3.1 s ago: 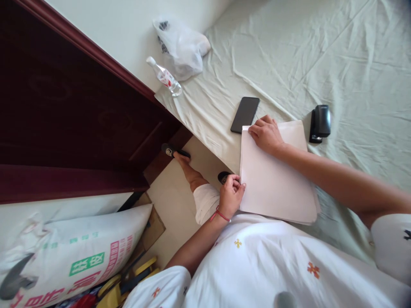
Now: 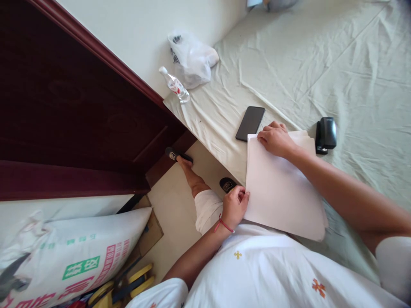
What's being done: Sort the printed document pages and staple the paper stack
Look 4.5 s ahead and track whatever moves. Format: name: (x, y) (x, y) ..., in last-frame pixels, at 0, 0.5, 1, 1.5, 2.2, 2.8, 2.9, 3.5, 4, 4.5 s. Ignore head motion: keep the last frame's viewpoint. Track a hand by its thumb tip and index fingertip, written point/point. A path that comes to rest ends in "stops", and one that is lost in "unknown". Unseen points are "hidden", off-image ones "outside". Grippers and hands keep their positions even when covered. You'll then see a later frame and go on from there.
stack of white document pages: (283, 186) (284, 184) (284, 184) (284, 183) (283, 179) (286, 183) (286, 183) (275, 185) (274, 175) (274, 175)
left hand: (247, 192)/(247, 194) (249, 192)/(248, 196) (249, 192)/(248, 196) (250, 192)/(249, 197) (252, 193)/(247, 202) (253, 196)/(251, 203) (252, 196)/(251, 203) (251, 165)/(244, 158) (249, 160)/(251, 159) (251, 160)/(251, 156)
right hand: (260, 137)/(258, 143) (259, 138)/(256, 139) (258, 139)/(256, 139) (256, 136)/(254, 140) (253, 133)/(251, 139) (264, 137)/(265, 137) (265, 137)/(266, 138) (258, 139)/(252, 143) (284, 147)/(280, 147) (285, 149)/(283, 152)

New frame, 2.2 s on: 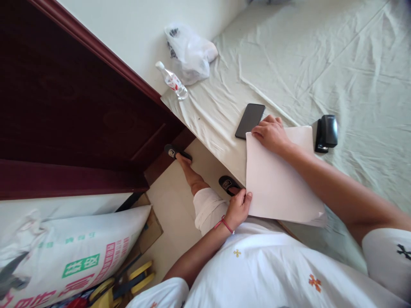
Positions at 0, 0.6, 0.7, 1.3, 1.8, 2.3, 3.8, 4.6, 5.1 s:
stack of white document pages: (283, 178) (286, 182) (286, 182) (275, 184) (274, 174) (274, 174) (277, 180) stops
left hand: (251, 192)/(247, 201) (252, 195)/(250, 202) (252, 195)/(250, 202) (251, 165)/(244, 157) (249, 159)/(251, 157) (251, 159)/(250, 155) unknown
right hand: (253, 132)/(250, 137) (264, 135)/(265, 135) (265, 136)/(265, 136) (258, 138)/(252, 142) (284, 146)/(280, 145) (285, 148)/(283, 151) (295, 146)/(289, 145) (286, 153)/(284, 157) (283, 154)/(281, 159)

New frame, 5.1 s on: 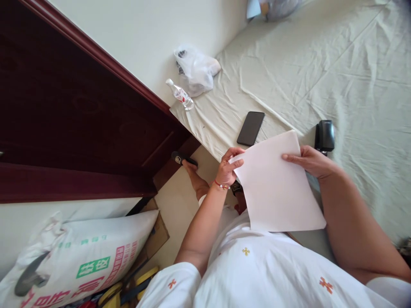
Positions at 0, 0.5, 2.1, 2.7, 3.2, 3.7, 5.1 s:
stack of white document pages: (275, 185) (274, 182) (264, 170) (275, 178) (287, 191) (291, 194) (300, 187)
black stapler: (325, 136) (325, 136) (325, 136) (325, 136) (303, 128) (270, 126) (269, 131)
left hand: (244, 160)/(241, 151) (239, 149)/(238, 145) (232, 149)/(235, 152) (245, 159)/(240, 171) (262, 162)/(258, 171) (268, 158)/(264, 166) (272, 156)/(267, 165)
right hand: (282, 158)/(281, 163) (282, 151)/(282, 160) (283, 165)/(287, 171) (313, 152)/(312, 157) (295, 121)/(299, 117) (263, 120)/(266, 115) (261, 114)/(264, 110)

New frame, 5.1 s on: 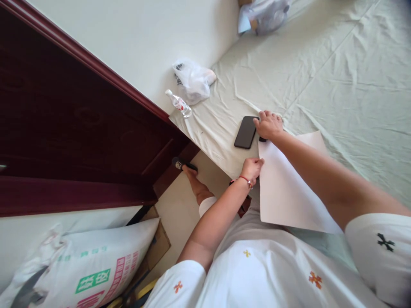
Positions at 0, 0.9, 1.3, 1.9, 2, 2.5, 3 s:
stack of white document pages: (295, 187) (266, 171) (272, 162) (266, 158) (267, 158) (265, 157) (269, 161)
black stapler: (263, 135) (266, 122) hidden hidden hidden hidden hidden
left hand: (267, 159)/(263, 167) (234, 162)/(232, 173) (240, 164)/(243, 173) (238, 163)/(239, 174) (240, 163)/(240, 175) (247, 165)/(241, 178) (252, 168)/(245, 182)
right hand: (255, 120)/(257, 116) (286, 162)/(294, 170) unknown

